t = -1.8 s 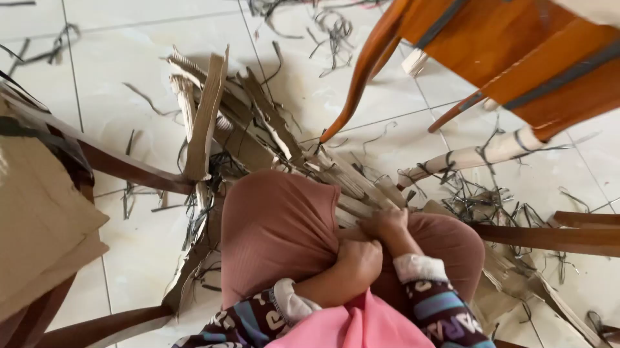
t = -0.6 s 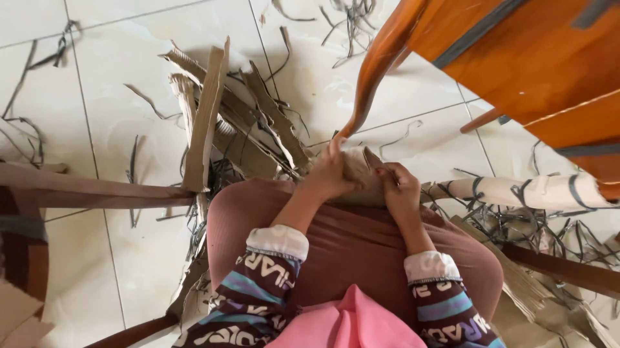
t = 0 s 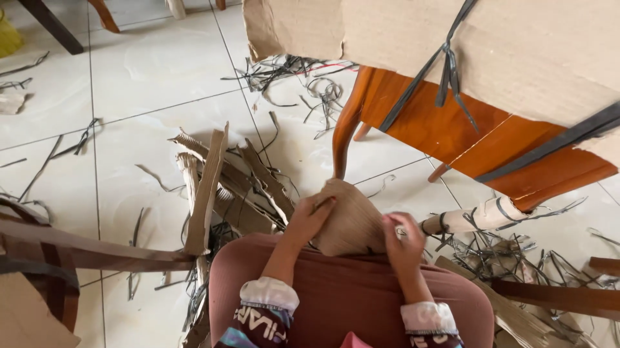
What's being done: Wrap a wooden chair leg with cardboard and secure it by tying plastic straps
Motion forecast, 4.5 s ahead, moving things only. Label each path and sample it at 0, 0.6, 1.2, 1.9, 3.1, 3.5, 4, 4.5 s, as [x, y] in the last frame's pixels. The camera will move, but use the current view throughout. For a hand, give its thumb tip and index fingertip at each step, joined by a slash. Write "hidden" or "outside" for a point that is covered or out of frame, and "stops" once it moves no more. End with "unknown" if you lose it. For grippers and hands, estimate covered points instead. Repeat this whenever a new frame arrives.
orange wooden chair with cardboard cover: [465, 121] [425, 129] [417, 152] [497, 165] stops
corrugated cardboard piece: [349, 222] [365, 217] [358, 229] [361, 226] [369, 190] [367, 173] [366, 170] [363, 181]
left hand: [330, 201]/[339, 196] [349, 182]/[336, 162] [351, 194]/[345, 182] [332, 199]/[336, 196] [354, 192]/[346, 167] [351, 193]/[339, 162] [341, 183]/[334, 174] [336, 205]/[311, 178]
right hand: [381, 218]/[384, 219] [428, 207]/[430, 217] [434, 219]/[441, 225] [430, 282]/[431, 286] [356, 197]/[366, 191] [392, 180]/[399, 178] [382, 183]/[395, 176] [384, 198]/[412, 184]

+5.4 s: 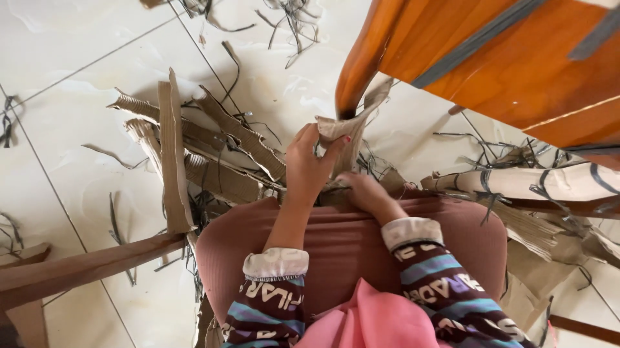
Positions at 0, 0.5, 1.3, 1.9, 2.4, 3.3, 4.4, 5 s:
corrugated cardboard piece: [349, 135] [348, 138] [363, 169] [401, 181] [405, 177] [363, 145] [374, 141] [366, 136]
black plastic strap: hidden [380, 139] [399, 198] [488, 180] [460, 194] [382, 162] [424, 152] [422, 140]
left hand: [349, 135]/[324, 150] [341, 132]/[327, 110] [350, 164]/[342, 155] [372, 180]/[368, 168] [373, 187]/[366, 154] [361, 103]/[380, 89] [362, 142]/[361, 110] [377, 143]/[351, 116]
right hand: [344, 189]/[335, 179] [391, 157]/[394, 159] [398, 205]/[398, 206] [444, 149]/[432, 132] [425, 158]/[431, 154] [412, 113]/[401, 127] [367, 126]/[382, 134] [415, 154]/[415, 148]

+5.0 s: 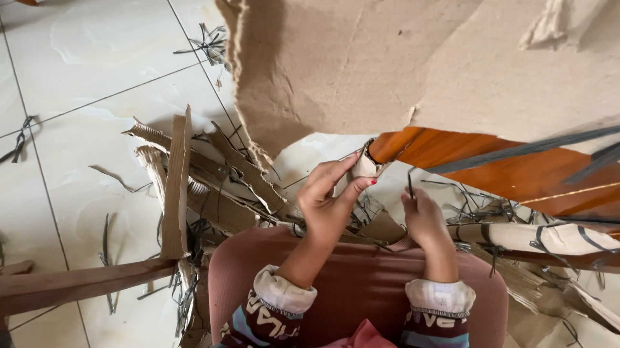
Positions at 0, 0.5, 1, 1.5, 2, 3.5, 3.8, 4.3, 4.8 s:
black plastic strap: [411, 184] [386, 168] [341, 165] [371, 192] [379, 197] [374, 203] [373, 206] [381, 209] [366, 190]
left hand: [372, 180]/[351, 154] [371, 184]/[338, 156] [346, 163]/[348, 156] [376, 190]/[377, 185] [372, 191]/[387, 188] [378, 218]/[387, 218] [370, 214]/[382, 220] [374, 225]/[371, 222] [343, 183]/[340, 195]
right hand: [405, 196]/[405, 191] [382, 159]/[376, 148] [362, 173]/[375, 187] [397, 184]/[394, 169] [379, 218]/[368, 218] [404, 199]/[382, 182] [395, 187]/[381, 181] [419, 214]/[398, 208] [405, 221]/[391, 233]

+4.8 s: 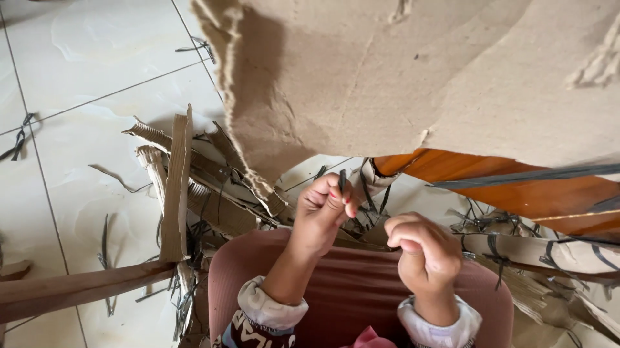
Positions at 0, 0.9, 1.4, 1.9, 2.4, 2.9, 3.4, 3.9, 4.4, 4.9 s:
black plastic strap: [370, 198] [373, 188] [386, 190] [387, 190] [388, 198] [378, 193] [377, 185] [371, 182] [373, 183] [376, 184]
left hand: [347, 190]/[344, 203] [371, 190]/[367, 184] [375, 189]/[372, 189] [377, 175]/[375, 176] [376, 198]/[376, 184] [381, 198]/[383, 192] [368, 196]/[377, 176] [364, 188]/[352, 174] [370, 189]/[349, 151] [373, 202]/[343, 185]
right hand: [410, 233]/[395, 244] [401, 191]/[405, 176] [390, 192]/[397, 189] [402, 192]/[399, 201] [413, 194]/[423, 202] [382, 195]/[379, 202] [386, 188]/[375, 193] [386, 186]/[376, 191] [389, 190]/[381, 194] [387, 201]/[388, 190]

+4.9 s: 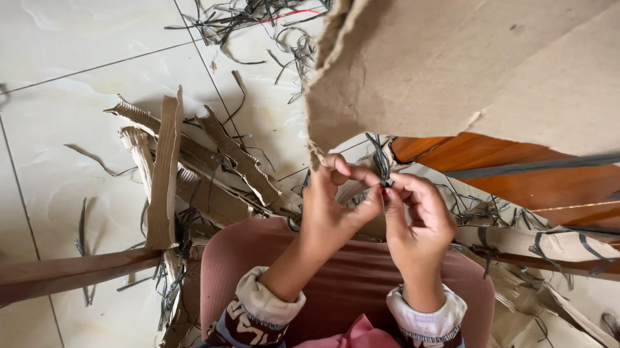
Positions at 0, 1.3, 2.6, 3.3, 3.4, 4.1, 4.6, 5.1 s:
black plastic strap: [384, 172] [378, 161] stops
black plastic strap: hidden hidden hidden [300, 211] [300, 211] [335, 211] [383, 166] [373, 180]
left hand: [378, 190]/[351, 172] [314, 247]/[306, 250] [319, 255]/[317, 258] [350, 274]/[348, 269] [350, 274]/[349, 268] [348, 270]/[341, 273] [335, 181]/[343, 160] [350, 168]/[343, 152]
right hand: [392, 190]/[395, 179] [340, 241]/[340, 241] [313, 242]/[318, 245] [308, 235]/[301, 209] [301, 232]/[297, 213] [343, 218]/[341, 218] [392, 157]/[391, 160] [364, 186]/[368, 179]

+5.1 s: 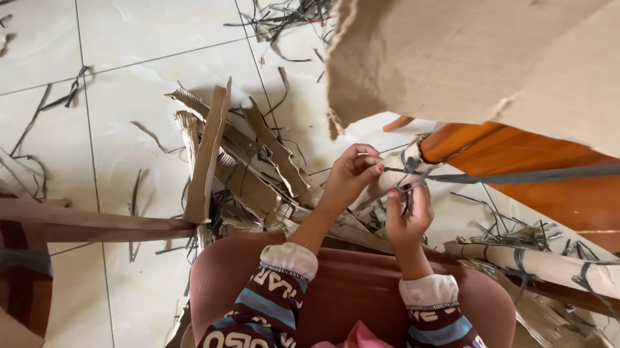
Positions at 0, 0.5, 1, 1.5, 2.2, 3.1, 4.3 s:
black plastic strap: [407, 186] [415, 186] [415, 188] [409, 186] [409, 184] [409, 191] [415, 208]
left hand: [384, 170]/[379, 154] [390, 167]/[395, 163] [383, 167]/[390, 159] [388, 182]/[385, 169] [386, 178]/[373, 154] [400, 211]/[401, 212] [396, 199]/[403, 203]
right hand: [397, 190]/[401, 183] [397, 196]/[410, 178] [400, 190]/[420, 185] [413, 183]/[422, 178] [380, 183]/[380, 176] [416, 195]/[411, 184] [419, 214]/[416, 213]

